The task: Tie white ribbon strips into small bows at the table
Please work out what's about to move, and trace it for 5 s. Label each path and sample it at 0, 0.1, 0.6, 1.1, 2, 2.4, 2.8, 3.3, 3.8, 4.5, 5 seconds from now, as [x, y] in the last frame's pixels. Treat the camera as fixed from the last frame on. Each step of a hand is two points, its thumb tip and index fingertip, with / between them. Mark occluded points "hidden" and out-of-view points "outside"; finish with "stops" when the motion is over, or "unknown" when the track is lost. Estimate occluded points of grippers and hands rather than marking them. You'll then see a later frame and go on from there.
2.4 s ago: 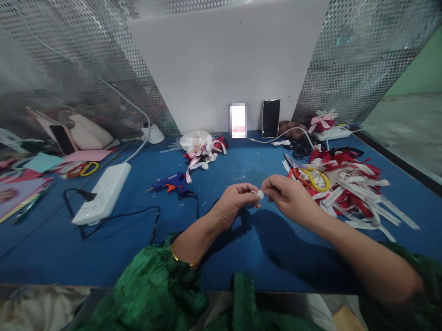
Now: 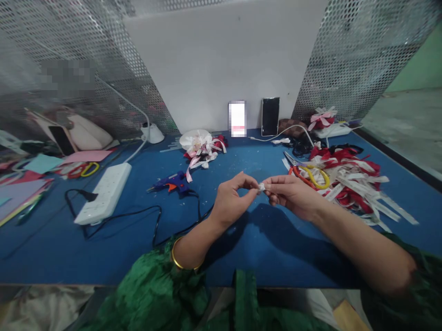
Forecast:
left hand: [258, 189]/[259, 191] [257, 189]/[261, 190] [259, 189]/[260, 192] [256, 184]/[255, 189] [256, 183]/[255, 190] [255, 181]/[254, 186] [263, 189]/[258, 188] [262, 192]/[258, 189] [260, 192]/[262, 194] [254, 181]/[253, 187] [268, 193]/[258, 190]
right hand: [263, 188]/[262, 189] [262, 187]/[262, 189] [260, 187]/[261, 190] [262, 187]/[260, 186] [263, 183]/[266, 189] [267, 183]/[269, 188] [263, 184]/[265, 189] [264, 184]/[266, 190] [263, 186]/[268, 195] [267, 183]/[272, 192] [264, 184]/[267, 193]

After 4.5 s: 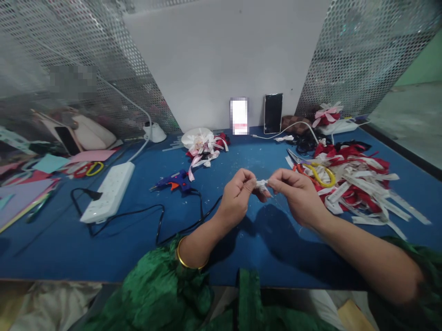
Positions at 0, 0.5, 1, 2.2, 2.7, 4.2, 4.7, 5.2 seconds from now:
small white ribbon bow: [262, 186] [262, 189] [262, 189] [259, 186] [258, 189] [260, 196] [264, 181] [271, 191]
left hand: [257, 179]/[256, 186] [271, 192]/[261, 189] [259, 183]/[259, 189] [262, 181]/[260, 187] [261, 181]/[258, 186] [261, 184]/[266, 171] [260, 190]/[264, 168] [270, 199]/[276, 176]
right hand: [270, 181]/[275, 190] [267, 183]/[270, 192] [268, 185]/[271, 194] [264, 186]/[267, 192] [261, 190]/[268, 198] [260, 190]/[265, 192] [267, 180]/[262, 180] [270, 182]/[277, 187]

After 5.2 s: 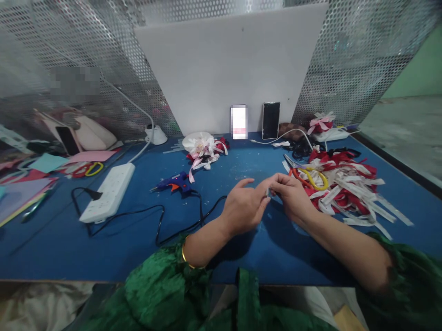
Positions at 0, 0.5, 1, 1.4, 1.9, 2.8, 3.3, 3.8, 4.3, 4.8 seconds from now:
small white ribbon bow: [268, 192] [262, 186] [258, 186] [257, 186] [253, 188] [254, 190] [254, 187] [255, 189] stops
left hand: [266, 200]/[273, 179] [256, 189]/[260, 174] [256, 182]/[258, 179] [260, 188]/[258, 193] [255, 182]/[255, 191] [256, 182]/[258, 189] [254, 181]/[257, 187] [258, 184]/[261, 190] [254, 181]/[256, 186] [256, 183]/[258, 188]
right hand: [267, 184]/[273, 189] [265, 178]/[263, 186] [261, 183]/[260, 189] [257, 188]/[261, 190] [258, 194]/[263, 198] [256, 187]/[258, 197] [258, 193]/[258, 200] [254, 200]/[258, 211] [254, 199]/[259, 204] [255, 192]/[260, 204]

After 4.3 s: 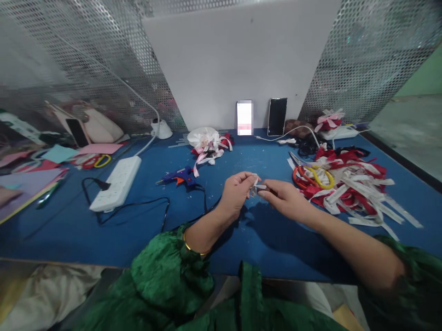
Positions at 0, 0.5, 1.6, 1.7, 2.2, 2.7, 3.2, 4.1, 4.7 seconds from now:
small white ribbon bow: [256, 186] [258, 186] [257, 187] [258, 184] [260, 189] [266, 183] [266, 179] [265, 183] [263, 182]
left hand: [259, 176]/[261, 182] [262, 178]/[264, 184] [260, 182]/[262, 188] [260, 179]/[262, 183] [261, 179]/[266, 182] [261, 187]/[267, 173] [260, 183]/[262, 173] [265, 183]/[264, 183] [260, 177]/[261, 183]
right hand: [259, 194]/[263, 199] [260, 188]/[264, 199] [261, 198]/[257, 199] [260, 191]/[259, 197] [260, 189]/[263, 196] [266, 181]/[267, 187] [269, 178]/[270, 184] [271, 176]/[269, 178] [269, 179]/[269, 185]

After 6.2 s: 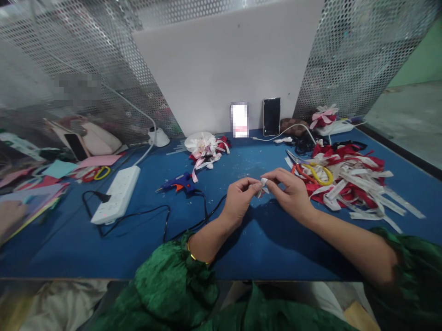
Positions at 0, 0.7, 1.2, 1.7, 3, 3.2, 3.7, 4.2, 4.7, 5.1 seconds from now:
left hand: [263, 183]/[264, 188] [267, 187]/[268, 189] [268, 187]/[261, 185] [263, 185]/[261, 188] [262, 181]/[260, 185] [261, 182]/[260, 185] [261, 182]/[261, 185] [257, 178]/[256, 182] [257, 179]/[255, 182] [264, 181]/[264, 185]

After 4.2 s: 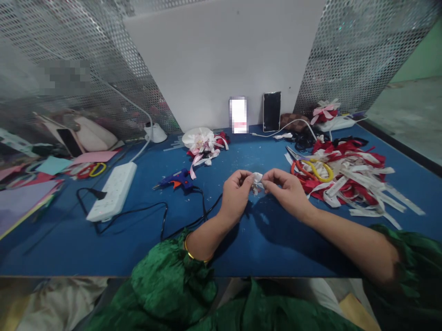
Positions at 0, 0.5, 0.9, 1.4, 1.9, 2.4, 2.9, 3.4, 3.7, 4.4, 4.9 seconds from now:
left hand: [256, 175]/[256, 179] [256, 176]/[254, 179] [263, 178]/[264, 182] [260, 176]/[259, 182] [267, 182]/[265, 189] [267, 184]/[263, 193] [265, 182]/[264, 188] [265, 182]/[263, 186] [262, 180]/[261, 180] stops
right hand: [264, 182]/[264, 185] [265, 180]/[265, 186] [266, 180]/[266, 185] [262, 185]/[264, 187] [267, 178]/[267, 187] [264, 177]/[266, 186] [265, 178]/[265, 184] [268, 174]/[269, 182] [267, 176]/[263, 177] [265, 178]/[263, 182] [268, 176]/[268, 182]

